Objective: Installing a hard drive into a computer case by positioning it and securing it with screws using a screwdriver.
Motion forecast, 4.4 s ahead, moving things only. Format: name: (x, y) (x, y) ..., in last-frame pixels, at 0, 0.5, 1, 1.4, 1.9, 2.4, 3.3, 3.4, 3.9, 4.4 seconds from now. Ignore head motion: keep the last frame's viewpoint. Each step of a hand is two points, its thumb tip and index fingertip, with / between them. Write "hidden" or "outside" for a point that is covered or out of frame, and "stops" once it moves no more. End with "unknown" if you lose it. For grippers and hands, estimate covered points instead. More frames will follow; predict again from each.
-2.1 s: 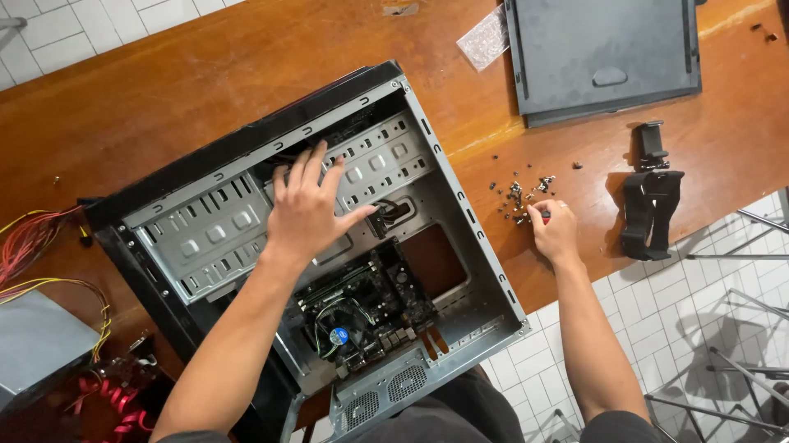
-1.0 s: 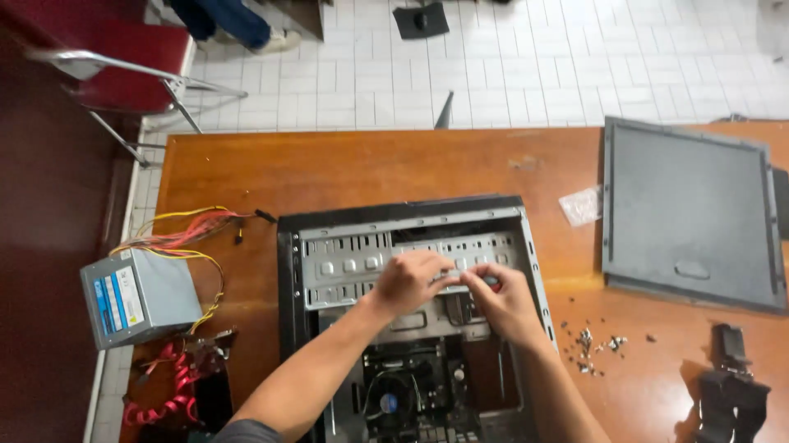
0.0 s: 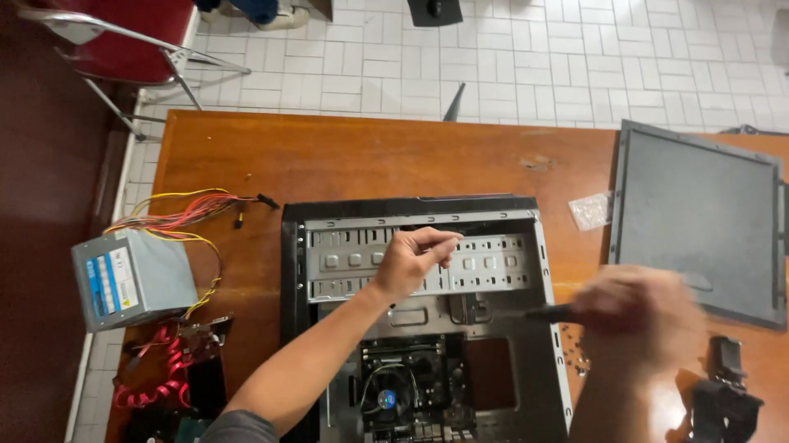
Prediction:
red and black screwdriver: (561, 314) (618, 317) (610, 307) (603, 303) (600, 298) (599, 294) (541, 273) (537, 271) (529, 268) (521, 269)
small metal screw: (461, 237) (463, 258) (461, 259) (461, 256) (460, 256) (463, 259) (483, 265) (481, 265) stops
left hand: (454, 246)/(461, 241) (453, 252)/(466, 264) (457, 257)/(468, 269) (458, 254)/(468, 266) (458, 252)/(467, 264) (457, 246)/(476, 263) (478, 316)/(468, 248) stops
right hand: (624, 288)/(590, 306) outside/(758, 379) outside/(737, 354) (774, 350)/(755, 332) (770, 341)/(749, 324) (771, 345)/(744, 321) (609, 262)/(591, 277) (599, 258)/(586, 275) (582, 248)/(574, 266) (541, 267)/(552, 256)

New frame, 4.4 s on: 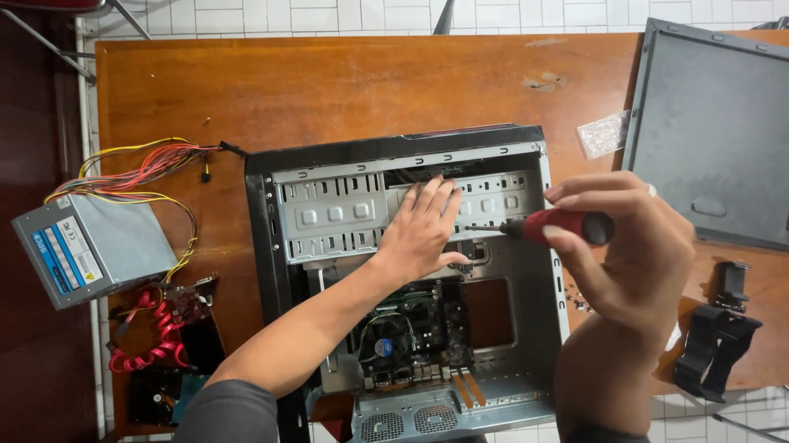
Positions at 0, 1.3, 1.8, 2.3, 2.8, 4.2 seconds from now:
red and black screwdriver: (523, 229) (473, 235) (463, 218) (493, 226) (518, 230) (512, 236)
left hand: (470, 264)/(457, 190) (458, 229)/(450, 243) (467, 232)/(459, 231) (469, 232)/(475, 223) (473, 278)/(457, 189) (471, 272)/(458, 189)
right hand: (547, 227)/(561, 212) outside/(575, 416) (484, 286)/(497, 352) (504, 242)/(489, 200) (530, 247)/(527, 229) (541, 252)/(562, 233)

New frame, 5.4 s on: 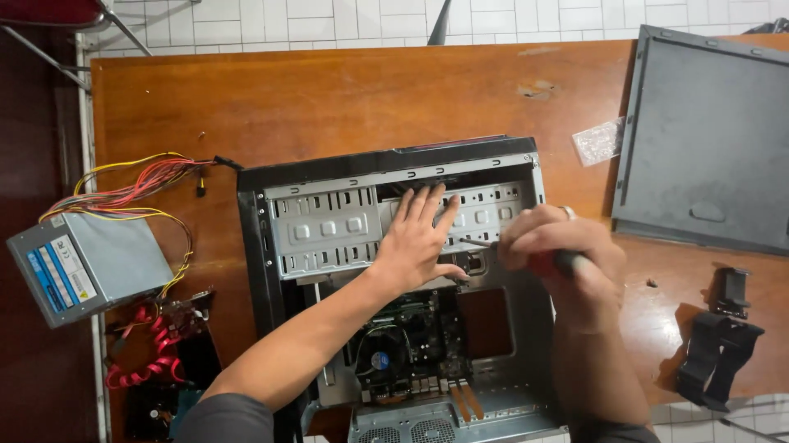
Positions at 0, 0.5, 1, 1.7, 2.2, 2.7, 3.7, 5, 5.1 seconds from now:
red and black screwdriver: (507, 250) (500, 252) (502, 251) (511, 253) (508, 255) (504, 252) (508, 256) (517, 296) (514, 296)
small metal screw: (461, 240) (453, 244) (461, 243) (463, 242) (458, 243) (458, 238) (455, 244) (465, 281) (465, 280)
right hand: (581, 276)/(520, 250) (577, 273)/(522, 268) (573, 261)/(526, 255) (545, 288)/(550, 250) (552, 272)/(574, 257) (557, 271)/(568, 259) (560, 275)/(533, 273) (568, 331)/(542, 323) (563, 327)/(541, 326)

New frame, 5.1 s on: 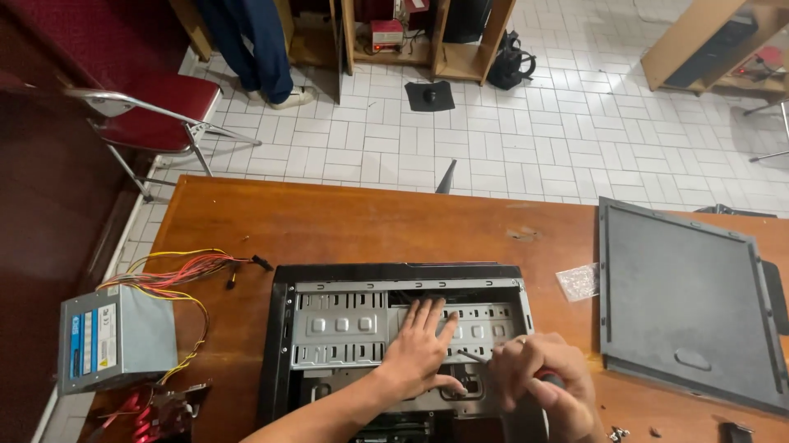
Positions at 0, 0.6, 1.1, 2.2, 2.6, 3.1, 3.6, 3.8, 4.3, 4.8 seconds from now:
red and black screwdriver: (497, 365) (495, 350) (496, 343) (490, 349) (490, 347) (489, 350) (486, 349) (482, 349) (490, 350) (488, 354)
small metal screw: (460, 351) (457, 336) stops
right hand: (532, 386)/(521, 398) (541, 361)/(536, 378) (549, 339)/(535, 350) (538, 364)/(513, 386) (540, 352)/(520, 377) (537, 364)/(523, 395) (528, 363)/(516, 391) (533, 378)/(502, 397) (542, 362)/(521, 390) (535, 383)/(526, 415)

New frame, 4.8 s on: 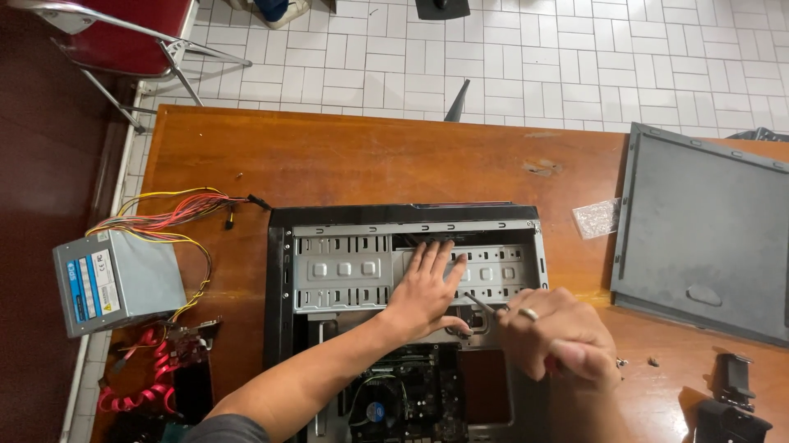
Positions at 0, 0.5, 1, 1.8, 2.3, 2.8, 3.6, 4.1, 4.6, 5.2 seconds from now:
red and black screwdriver: (502, 316) (493, 313) (504, 308) (498, 303) (500, 306) (496, 301) (502, 296) (519, 301) (502, 286) (491, 290)
small metal screw: (467, 293) (465, 293) (464, 293) (464, 288) (460, 290) (462, 287) (466, 280) (465, 281) (466, 271) (457, 275)
right hand: (555, 353)/(540, 380) (544, 354)/(514, 375) (563, 328)/(540, 358) (549, 323)/(541, 360) (558, 318)/(531, 352) (567, 354)/(540, 378) (552, 313)/(539, 344) (581, 320)/(545, 324) (557, 296)/(543, 333) (545, 327)/(516, 337)

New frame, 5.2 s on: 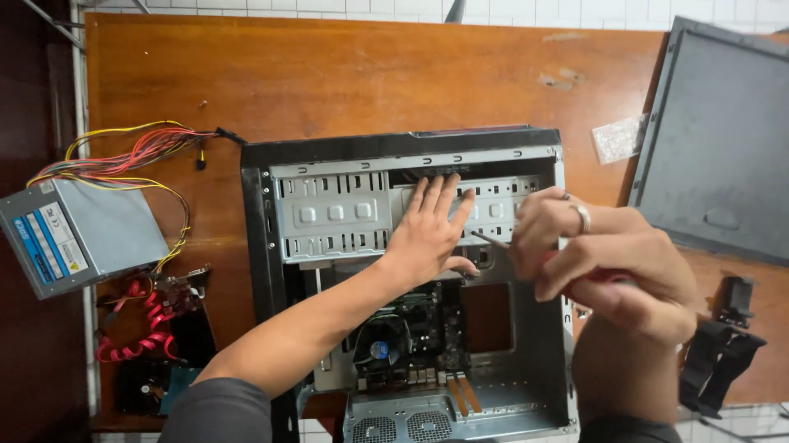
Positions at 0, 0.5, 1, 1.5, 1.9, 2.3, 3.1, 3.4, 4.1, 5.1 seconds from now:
red and black screwdriver: (517, 251) (503, 239) (511, 242) (513, 231) (515, 240) (528, 247) (516, 243) (515, 245) (515, 250) (551, 285)
left hand: (479, 274)/(471, 191) (477, 277)/(460, 180) (478, 277)/(459, 178) (486, 271)/(463, 182) (479, 284)/(464, 183) (480, 284)/(464, 183) (477, 284)/(474, 189) (486, 284)/(471, 187) (479, 284)/(469, 187) (479, 289)/(457, 224)
right hand: (590, 301)/(548, 307) (567, 272)/(576, 293) (574, 262)/(574, 295) (581, 224)/(590, 265) (585, 257)/(584, 291) (606, 287)/(607, 303) (577, 275)/(571, 299) (587, 257)/(560, 272) (601, 254)/(569, 289) (619, 272)/(575, 310)

